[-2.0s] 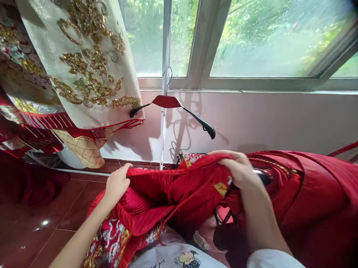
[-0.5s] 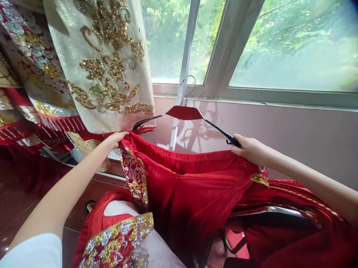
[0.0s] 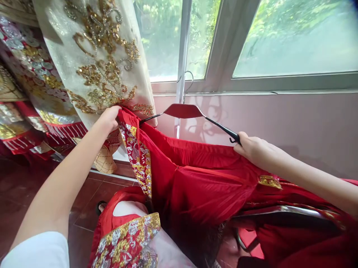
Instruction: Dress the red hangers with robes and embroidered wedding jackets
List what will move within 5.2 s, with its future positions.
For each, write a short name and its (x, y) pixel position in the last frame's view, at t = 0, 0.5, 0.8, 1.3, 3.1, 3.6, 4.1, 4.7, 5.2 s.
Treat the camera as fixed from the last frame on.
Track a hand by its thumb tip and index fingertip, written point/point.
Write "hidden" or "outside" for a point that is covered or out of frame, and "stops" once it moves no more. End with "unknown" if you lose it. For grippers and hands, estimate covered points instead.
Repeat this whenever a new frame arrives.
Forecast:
red embroidered pleated skirt: (185, 186) (183, 178) (189, 177) (193, 172) (192, 168) (187, 170) (178, 168) (175, 164) (174, 163)
left hand: (122, 110)/(124, 108) (152, 124)/(144, 125) (157, 120)/(151, 122) (157, 120)/(153, 124) (151, 119)/(144, 123) (150, 120)/(145, 122) (150, 121)/(144, 125) (143, 125)/(134, 119) (134, 115)/(135, 121)
right hand: (235, 145)/(238, 146) (233, 142)/(235, 141) (232, 140)/(233, 135) (248, 134)/(243, 134) (272, 135)/(264, 137) (248, 121)/(244, 125) (207, 136)/(201, 133) (201, 124)/(198, 109) (206, 122)/(195, 110)

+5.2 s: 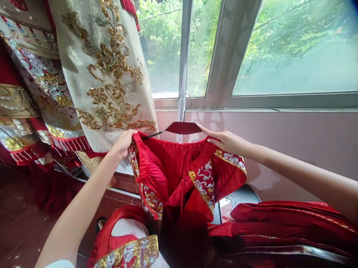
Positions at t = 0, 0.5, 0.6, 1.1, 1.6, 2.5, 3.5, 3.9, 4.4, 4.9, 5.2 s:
red embroidered pleated skirt: (176, 182) (176, 180) (178, 179) (182, 181) (183, 182) (184, 180) (184, 182) (184, 181) (181, 181) (181, 179) (185, 178)
left hand: (137, 131)/(138, 136) (132, 111)/(133, 118) (138, 113)/(138, 123) (163, 169)/(154, 174) (173, 172)/(165, 180) (169, 134)/(163, 138) (171, 182)/(181, 172) (171, 174)/(173, 174) (160, 167)/(161, 162) (188, 203)/(185, 192) (194, 209)/(193, 208)
right hand: (209, 139)/(198, 127) (209, 142)/(198, 128) (210, 141)/(199, 128) (208, 147)/(200, 127) (207, 145)/(200, 128) (221, 129)/(233, 138) (203, 175)/(194, 158) (192, 182)/(202, 181) (200, 179)/(192, 174) (200, 157)/(199, 151) (201, 154)/(198, 148)

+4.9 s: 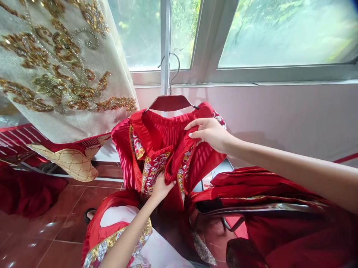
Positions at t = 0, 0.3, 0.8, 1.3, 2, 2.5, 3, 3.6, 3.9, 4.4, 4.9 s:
red embroidered pleated skirt: (168, 162) (171, 161) (169, 164) (170, 165) (170, 165) (172, 167) (172, 167) (173, 168) (170, 166) stops
left hand: (175, 183)/(171, 173) (181, 188)/(180, 186) (182, 187)/(181, 187) (182, 193)/(178, 189) (179, 204)/(177, 216) (186, 206)/(184, 221) (185, 210)/(186, 220) (179, 189)/(180, 196) (177, 185)/(176, 194) (166, 176)/(164, 182) (172, 165)/(165, 167)
right hand: (187, 137)/(185, 131) (187, 135)/(184, 127) (176, 188)/(183, 186) (185, 191)/(187, 194) (185, 189)/(188, 190) (195, 205)/(196, 210) (192, 192)/(193, 198) (182, 192)/(184, 195) (179, 185)/(181, 187) (173, 167)/(176, 170) (181, 160)/(190, 160)

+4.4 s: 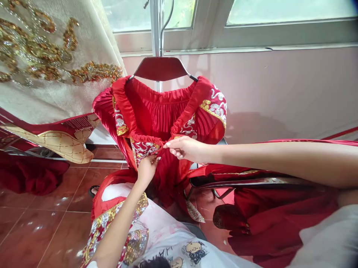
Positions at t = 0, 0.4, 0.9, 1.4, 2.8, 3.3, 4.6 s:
left hand: (160, 156)/(159, 162) (165, 145)/(159, 147) (167, 127)/(162, 131) (165, 132)/(165, 132) (168, 158)/(172, 157) (166, 156)/(167, 151) (142, 157)/(143, 156)
right hand: (166, 146)/(169, 149) (176, 139)/(184, 139) (176, 136)/(179, 137) (176, 142)/(176, 143) (172, 159)/(171, 158) (167, 151)/(175, 160) (173, 155)/(181, 159)

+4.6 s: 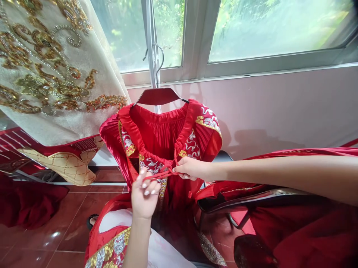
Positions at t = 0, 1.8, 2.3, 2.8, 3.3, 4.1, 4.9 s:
left hand: (144, 175)/(145, 173) (112, 147)/(110, 152) (158, 144)/(149, 142) (166, 143)/(168, 146) (167, 141)/(163, 140) (139, 139)/(142, 141) (168, 129)/(163, 130)
right hand: (175, 172)/(183, 175) (193, 138)/(199, 140) (191, 145)/(192, 143) (182, 136)/(183, 141) (178, 139)/(179, 143) (187, 128)/(185, 131) (173, 127)/(167, 131)

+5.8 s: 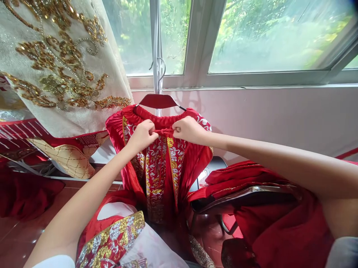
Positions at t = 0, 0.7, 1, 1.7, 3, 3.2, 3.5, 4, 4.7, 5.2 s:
left hand: (156, 134)/(154, 136) (151, 130)/(149, 128) (150, 135)/(148, 137) (127, 115)/(132, 113) (133, 117)/(132, 118) (133, 116)/(133, 117) (127, 132)/(119, 117) (126, 140)/(129, 126) (174, 143)/(169, 142) (170, 151)/(166, 154)
right hand: (177, 133)/(181, 136) (180, 130)/(181, 129) (184, 132)/(188, 134) (192, 111)/(188, 112) (196, 102)/(204, 112) (194, 99)/(202, 112) (200, 102)/(208, 113) (192, 107)/(191, 110) (175, 143)/(175, 144) (167, 146)/(171, 150)

